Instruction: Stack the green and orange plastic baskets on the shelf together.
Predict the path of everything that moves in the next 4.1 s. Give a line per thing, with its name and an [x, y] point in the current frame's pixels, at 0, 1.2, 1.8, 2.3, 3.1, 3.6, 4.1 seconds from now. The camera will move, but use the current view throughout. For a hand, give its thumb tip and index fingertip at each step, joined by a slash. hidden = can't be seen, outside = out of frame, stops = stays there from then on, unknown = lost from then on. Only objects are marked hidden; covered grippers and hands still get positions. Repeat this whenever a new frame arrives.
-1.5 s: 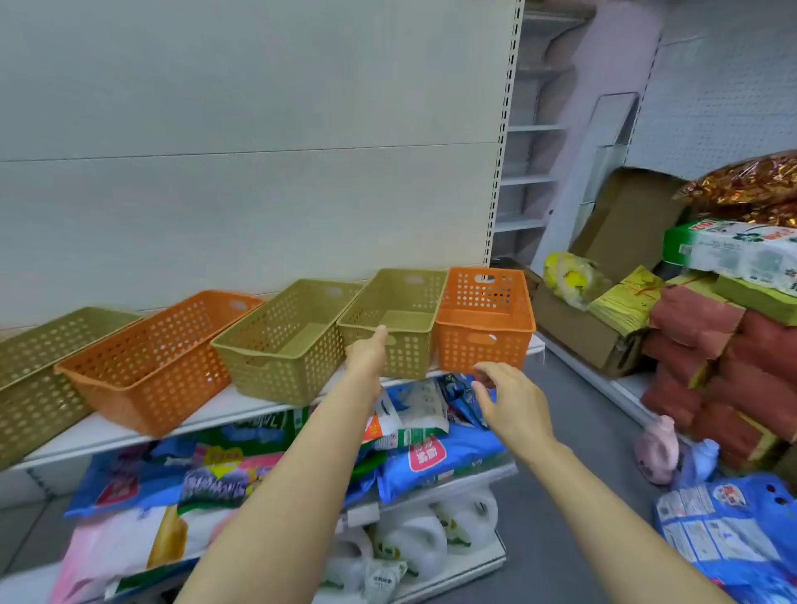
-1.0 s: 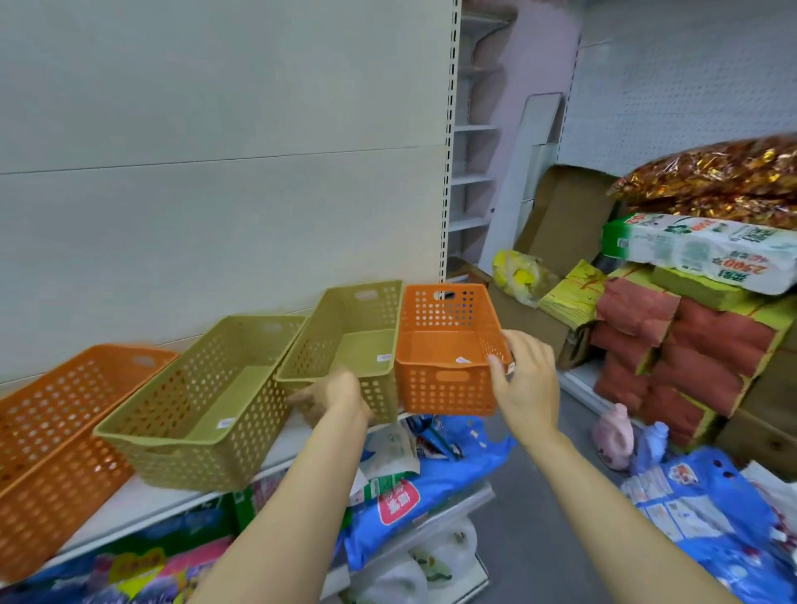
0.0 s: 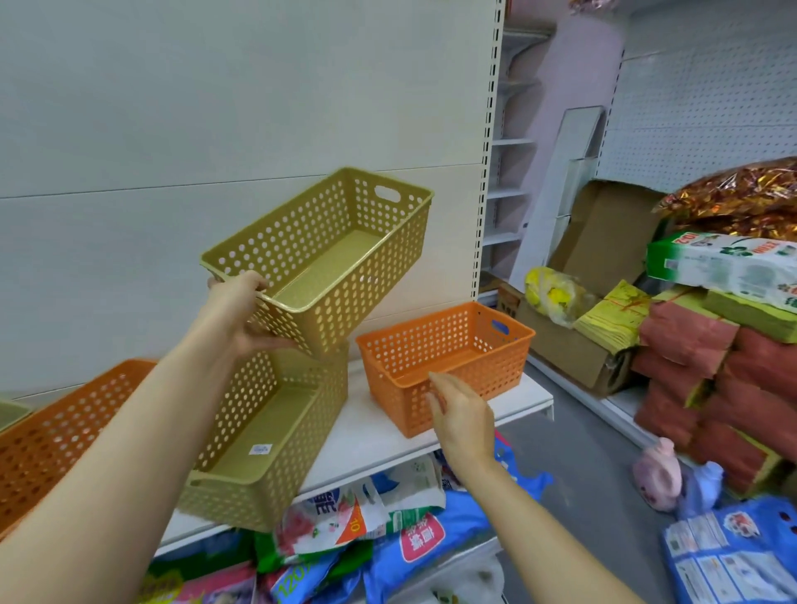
orange plastic basket: [445, 365] [443, 393] stops
green plastic basket: [321, 259] [445, 308] [455, 311] [441, 321] [429, 335] [430, 341] [437, 353]
green plastic basket: [265, 432] [265, 432] [265, 432] [265, 432] [265, 432] [254, 417] [228, 385]
left hand: [265, 290]/[256, 282] [383, 300]/[364, 298] [428, 337]/[340, 308] [409, 352]/[334, 319] [386, 362]/[328, 341] [228, 441]/[134, 461] [175, 459]/[90, 458]
right hand: [429, 397]/[430, 371] [526, 279]/[515, 275] [539, 296]/[529, 288] [522, 313]/[510, 302] [506, 323]/[494, 323] [502, 321]/[493, 328] [468, 321]/[484, 298]

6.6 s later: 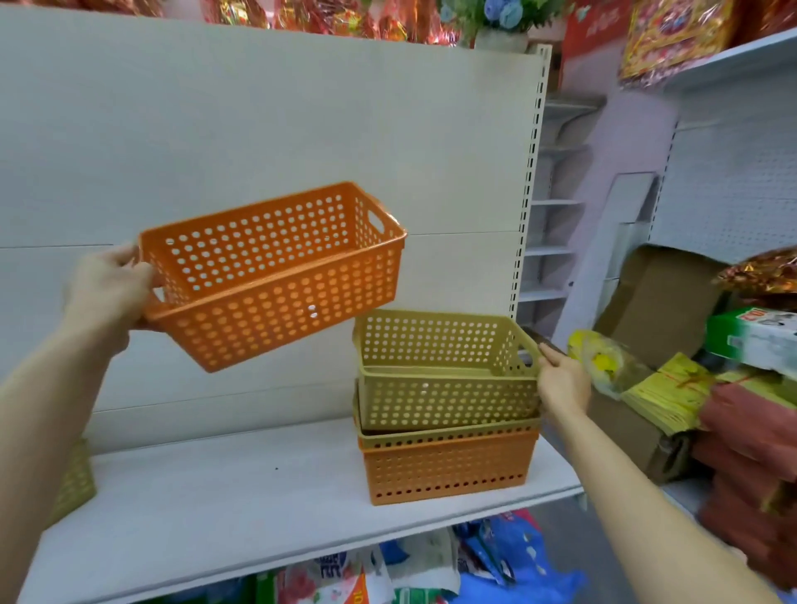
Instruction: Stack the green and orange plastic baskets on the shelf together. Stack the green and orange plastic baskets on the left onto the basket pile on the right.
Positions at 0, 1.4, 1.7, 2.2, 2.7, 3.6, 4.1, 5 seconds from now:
green plastic basket: [446, 371] [340, 433] stops
orange plastic basket: [276, 274] [339, 367] [343, 376] [341, 380] [340, 413] stops
green plastic basket: [72, 479] [72, 479] [72, 479] [72, 479] [72, 479] outside outside outside
left hand: [233, 278]/[250, 260] [242, 330]/[248, 314] [266, 375]/[252, 351] [276, 388]/[268, 372] [249, 412]/[211, 387] outside outside outside
right hand: [547, 356]/[542, 344] [434, 330]/[433, 323] [442, 350]/[431, 353] [434, 354]/[423, 346] [419, 367]/[426, 359] [54, 472]/[89, 440] [56, 459]/[48, 439] [101, 501]/[134, 457]

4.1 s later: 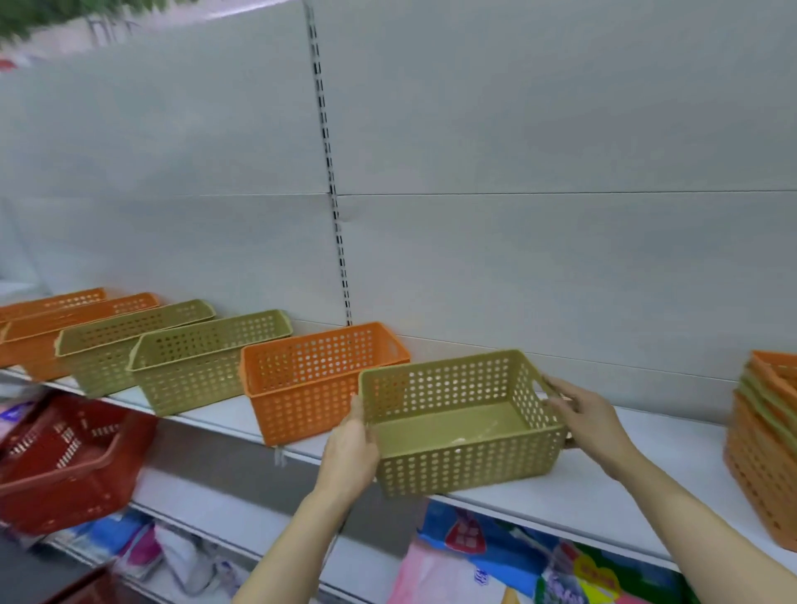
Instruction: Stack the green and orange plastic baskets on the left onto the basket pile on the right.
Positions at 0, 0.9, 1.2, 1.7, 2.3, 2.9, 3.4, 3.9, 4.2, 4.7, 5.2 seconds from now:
green plastic basket: [458, 421] [574, 412] outside outside outside outside outside outside outside outside outside
orange plastic basket: [318, 380] [359, 296] [490, 275] [737, 241] outside outside outside outside stops
left hand: [372, 423]/[360, 386] [280, 322]/[270, 291] [385, 305]/[365, 265] [598, 267]/[573, 217] outside outside/[791, 304] outside outside outside [787, 355]/[779, 361] [760, 380]/[668, 325]
right hand: [551, 394]/[539, 373] [790, 487]/outside outside unknown

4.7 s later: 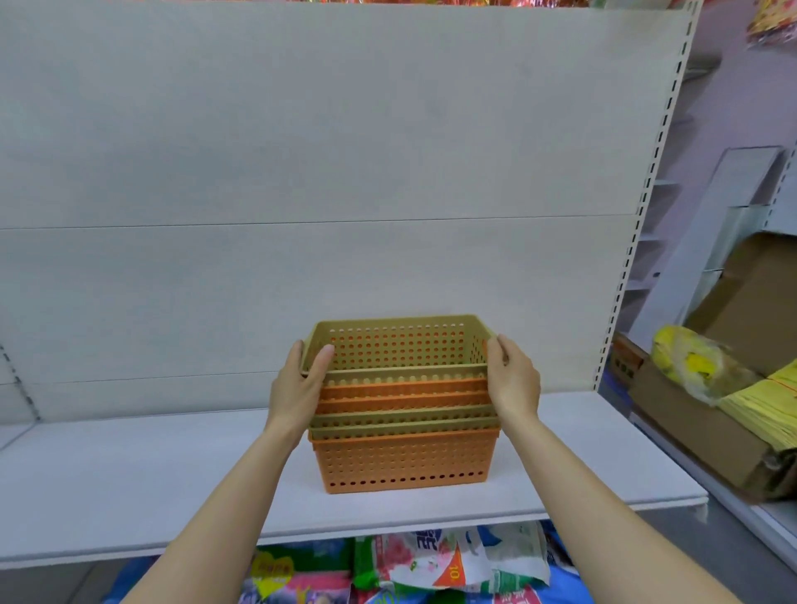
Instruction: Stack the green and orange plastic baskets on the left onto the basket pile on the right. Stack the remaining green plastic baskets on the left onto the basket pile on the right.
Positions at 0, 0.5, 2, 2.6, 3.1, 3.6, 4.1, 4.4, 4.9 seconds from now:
green plastic basket: outside outside outside outside outside outside outside [55, 495] [315, 416]
green plastic basket: outside outside outside outside outside outside outside outside [178, 247]
left hand: [331, 346]/[332, 351] [293, 372]/[260, 336] outside outside outside outside outside outside [62, 311]/[43, 248]
right hand: [498, 340]/[485, 345] [415, 361]/[435, 340] outside outside outside outside outside outside/[140, 543] [536, 504]/[560, 439]

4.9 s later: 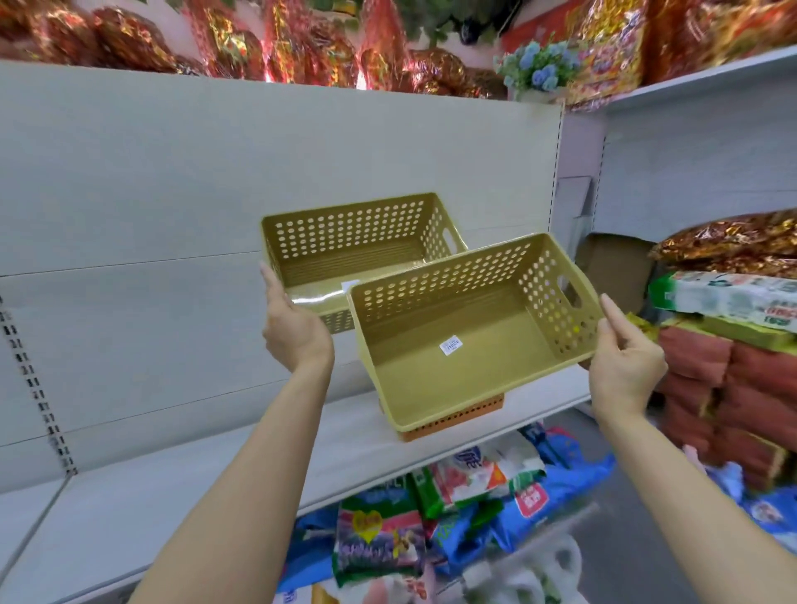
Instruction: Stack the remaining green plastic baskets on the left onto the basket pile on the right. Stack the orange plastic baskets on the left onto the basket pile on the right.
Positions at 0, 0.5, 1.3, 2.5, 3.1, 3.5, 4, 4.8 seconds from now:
green plastic basket: [476, 334] [565, 221] [458, 231] [438, 304] stops
green plastic basket: [359, 253] [408, 245] [445, 310] [445, 324] stops
left hand: [278, 306]/[253, 264] [373, 257]/[354, 227] [380, 299]/[375, 294] [402, 314]/[389, 301] [391, 386]/[345, 372] [228, 561]/[177, 558] outside unknown
right hand: [608, 324]/[609, 299] [679, 230]/[687, 211] [543, 234]/[536, 218] [509, 285]/[498, 292] [437, 362]/[435, 346] [320, 482]/[324, 458] outside outside

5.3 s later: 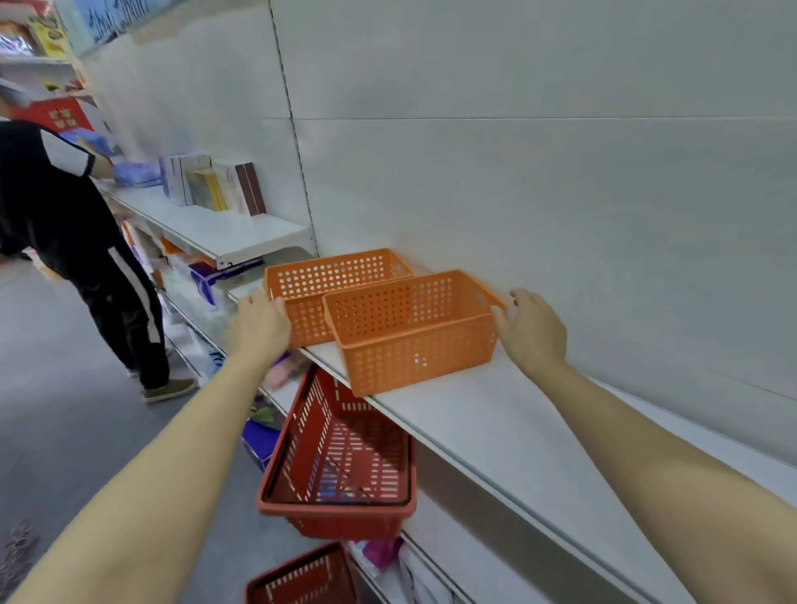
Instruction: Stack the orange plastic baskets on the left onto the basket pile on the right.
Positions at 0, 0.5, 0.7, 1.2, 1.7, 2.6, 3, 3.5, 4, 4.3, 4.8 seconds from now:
orange plastic basket: [413, 330] [410, 331] [429, 326] [675, 505] hidden hidden hidden hidden hidden hidden hidden
orange plastic basket: [326, 286] [330, 286] [337, 279] [467, 293] outside hidden hidden hidden hidden hidden hidden
left hand: [280, 297]/[260, 299] [278, 293]/[272, 292] [277, 292]/[274, 270] [371, 309]/[364, 262] outside unknown
right hand: [497, 308]/[511, 297] [495, 303]/[487, 282] [530, 319]/[526, 283] outside unknown

